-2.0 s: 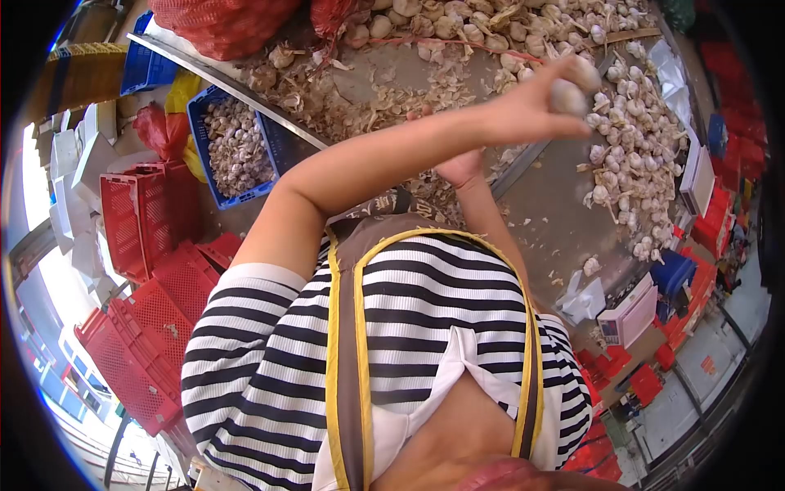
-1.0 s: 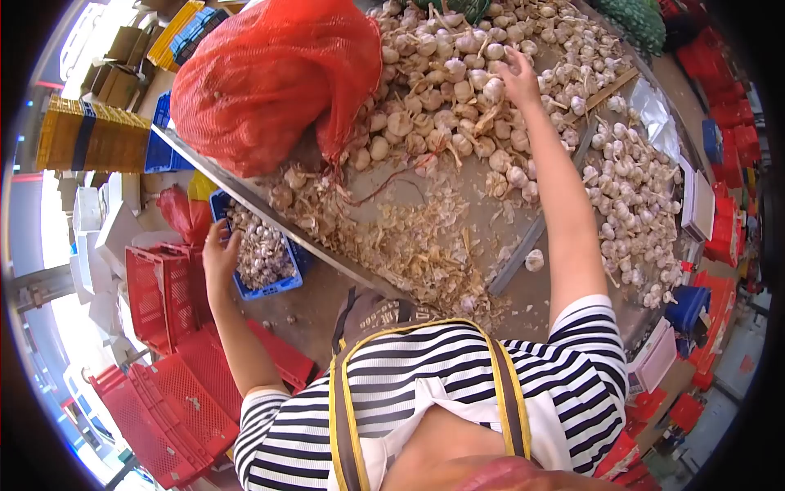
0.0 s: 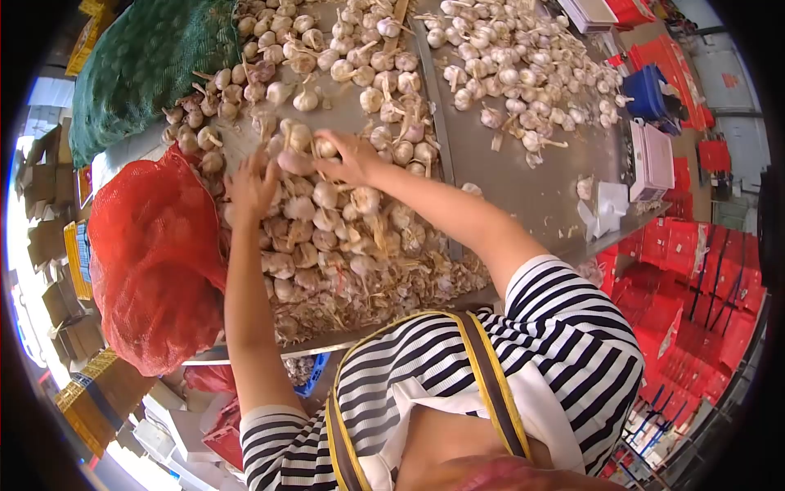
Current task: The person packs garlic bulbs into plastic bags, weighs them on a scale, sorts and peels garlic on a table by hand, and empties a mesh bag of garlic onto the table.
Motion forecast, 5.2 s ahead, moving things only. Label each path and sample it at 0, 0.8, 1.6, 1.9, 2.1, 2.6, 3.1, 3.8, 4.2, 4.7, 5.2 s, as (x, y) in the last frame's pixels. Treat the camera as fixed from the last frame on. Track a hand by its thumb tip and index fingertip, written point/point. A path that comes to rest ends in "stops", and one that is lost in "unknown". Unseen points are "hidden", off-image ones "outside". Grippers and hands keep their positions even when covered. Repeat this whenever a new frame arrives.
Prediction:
handful of garlic bulbs: hidden hidden (403, 235) (374, 227) (390, 239) (465, 202) hidden hidden hidden hidden hidden
garlic bulb: hidden hidden hidden hidden hidden hidden (273, 282) (308, 265) (304, 297) (436, 224) hidden
handful of garlic bulbs: hidden hidden hidden hidden hidden hidden (359, 256) (379, 205) (383, 197) (463, 206) hidden
left hand: (277, 165)/(263, 147) (302, 264)/(287, 252) (350, 280)/(328, 268) (340, 312)/(313, 287) (352, 319)/(317, 299) (383, 287)/(370, 268) (284, 284)/(266, 273) (328, 278)/(309, 251) (306, 300)/(304, 275) (438, 272)/(425, 246) (372, 280)/(362, 269)
right hand: (318, 168)/(320, 136) (400, 233)/(402, 206) (374, 232)/(360, 209) (371, 235)/(353, 219) (382, 243)/(363, 224) (503, 177)/(445, 173) (360, 254)/(358, 234) (360, 209)/(369, 195) (371, 197)/(367, 193) (480, 181)/(438, 187) (426, 189)/(421, 171)

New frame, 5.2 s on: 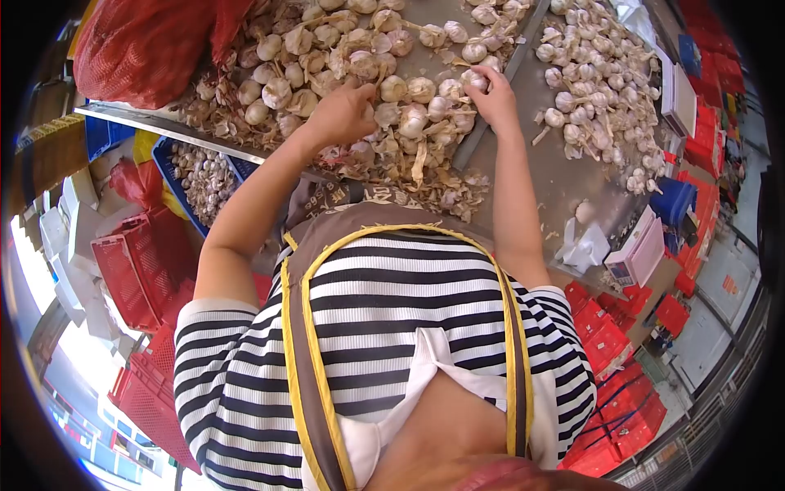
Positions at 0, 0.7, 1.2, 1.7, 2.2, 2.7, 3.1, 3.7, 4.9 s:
garlic bulb: (412, 119) (409, 113) (413, 79) hidden hidden hidden hidden hidden hidden
garlic bulb: (475, 81) (470, 74) (442, 90) hidden hidden hidden hidden hidden hidden
handful of garlic bulbs: hidden hidden hidden hidden (482, 70) (466, 50) (490, 70) (614, 128) hidden
garlic bulb: hidden hidden hidden (432, 35) (432, 35) (446, 20) (460, 6) hidden hidden
left hand: (371, 119)/(368, 103) (411, 132)/(401, 114) (413, 69)/(428, 82) (245, 73)/(267, 63) (172, 147)/(165, 146) (450, 46)/(467, 30) (475, 13)/(475, 1) (461, 82)/(469, 70) (451, 62)/(453, 86)
right hand: (473, 86)/(480, 70) (461, 81)/(475, 68) (468, 86)/(428, 82) (610, 116)/(595, 90) (477, 75)/(485, 60) (457, 58)/(476, 36) (512, 61)/(482, 47) (628, 148)/(614, 109) (470, 134)/(459, 106)

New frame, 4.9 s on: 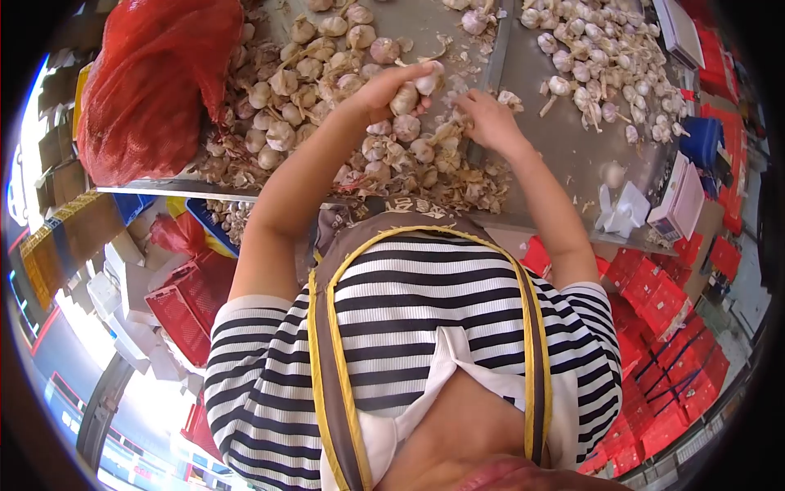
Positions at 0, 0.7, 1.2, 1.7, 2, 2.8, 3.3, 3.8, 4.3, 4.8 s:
handful of garlic bulbs: (415, 90) (499, 104) hidden hidden hidden hidden hidden hidden hidden hidden
garlic bulb: hidden hidden (441, 42) (424, 60) (414, 71) hidden hidden hidden hidden hidden
purplish garlic bulb: (384, 50) (384, 50) (384, 50) (386, 55) (400, 50) hidden hidden hidden hidden hidden
handful of garlic bulbs: hidden hidden hidden hidden hidden hidden hidden (296, 26) (385, 58) hidden
handful of garlic bulbs: hidden hidden hidden hidden hidden hidden (370, 89) (338, 24) (399, 73) hidden
left hand: (429, 64)/(441, 85) (468, 117)/(470, 86) (364, 44)/(371, 26) (375, 26)/(357, 17) (382, 34)/(369, 16) (340, 36)/(335, 20) (310, 37)/(300, 22) (296, 15)/(308, 21) (382, 65)/(380, 31) (295, 47)/(286, 36)
right hand: (475, 126)/(456, 102) (524, 86)/(490, 73) (453, 48)/(454, 24) (396, 65)/(395, 35) (395, 60)/(398, 48) (610, 55)/(583, 29) (384, 87)/(372, 73) (339, 31)/(335, 7) (400, 38)/(370, 39) (578, 32)/(544, 15)

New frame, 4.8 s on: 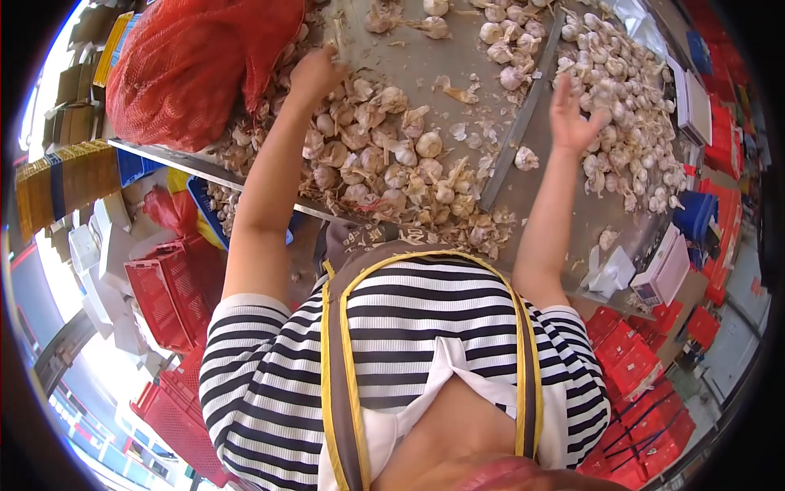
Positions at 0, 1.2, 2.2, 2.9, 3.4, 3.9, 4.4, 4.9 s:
handful of garlic bulbs: hidden (404, 79) (468, 111) hidden hidden hidden hidden hidden
garlic bulb: hidden (305, 82) (456, 110) hidden hidden hidden hidden hidden
handful of garlic bulbs: hidden hidden hidden (492, 112) (440, 92) (404, 113) (456, 127) hidden
left hand: (348, 61)/(340, 48) (299, 94)/(299, 81) (459, 135)/(466, 91) (324, 114)/(320, 90) (347, 61)/(346, 43) (341, 75)/(341, 65) (461, 143)/(474, 107) (366, 127)/(371, 106)
right hand: (603, 107)/(576, 84) (402, 59)/(389, 57) (500, 87)/(462, 78) (485, 115)/(490, 96) (429, 96)/(419, 80) (395, 104)/(390, 104) (474, 103)/(441, 98) (589, 121)/(579, 102)

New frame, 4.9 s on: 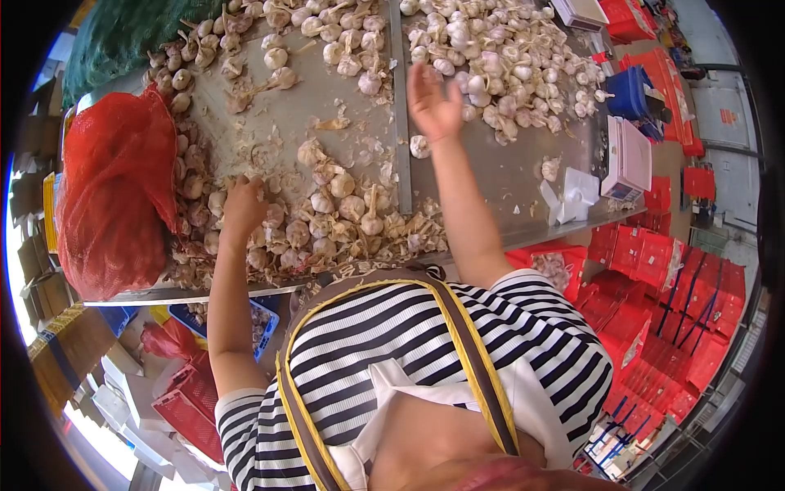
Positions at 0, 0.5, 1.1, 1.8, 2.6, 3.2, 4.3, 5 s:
handful of garlic bulbs: hidden hidden (325, 192) (310, 200) (477, 97) hidden hidden hidden
garlic bulb: hidden (225, 184) (247, 190) (271, 197) (464, 63) hidden hidden hidden
garlic bulb: hidden hidden hidden hidden (353, 188) (364, 175) (384, 243) (511, 130)
left hand: (266, 201)/(262, 181) (213, 183)/(221, 169) (282, 217)/(277, 204) (279, 208)/(276, 187) (304, 204)/(304, 188) (315, 237)/(317, 213) (370, 234)/(365, 201) (189, 253)/(179, 251)
right hand: (455, 78)/(434, 68) (314, 218)/(298, 199) (327, 195)/(311, 175) (317, 205)/(298, 188) (505, 91)/(462, 69) (370, 177)/(368, 161) (385, 209)/(363, 210) (529, 126)/(498, 112)

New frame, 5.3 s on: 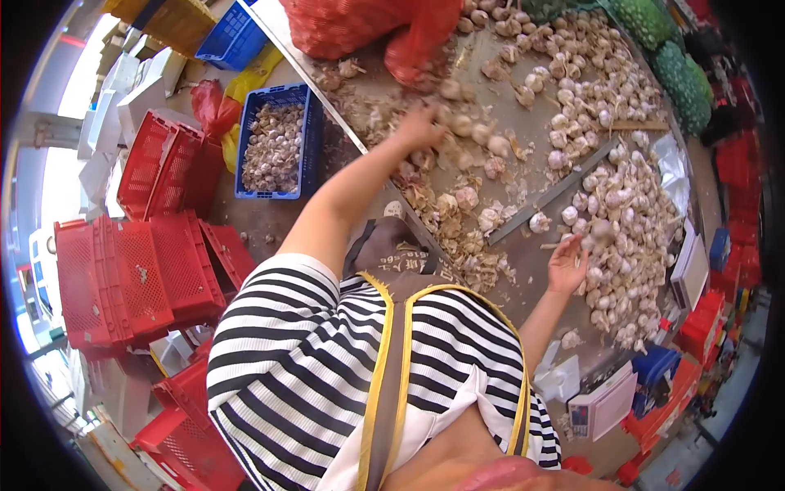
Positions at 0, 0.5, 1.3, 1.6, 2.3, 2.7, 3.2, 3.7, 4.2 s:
red mesh bag of garlic: (368, 27) (368, 27) outside (412, 4) outside outside (489, 77) (548, 68) outside
left hand: (447, 128)/(438, 105) (271, 18)/(271, 16) outside outside outside unknown
right hand: (589, 251)/(583, 235) (515, 165)/(501, 149) unknown

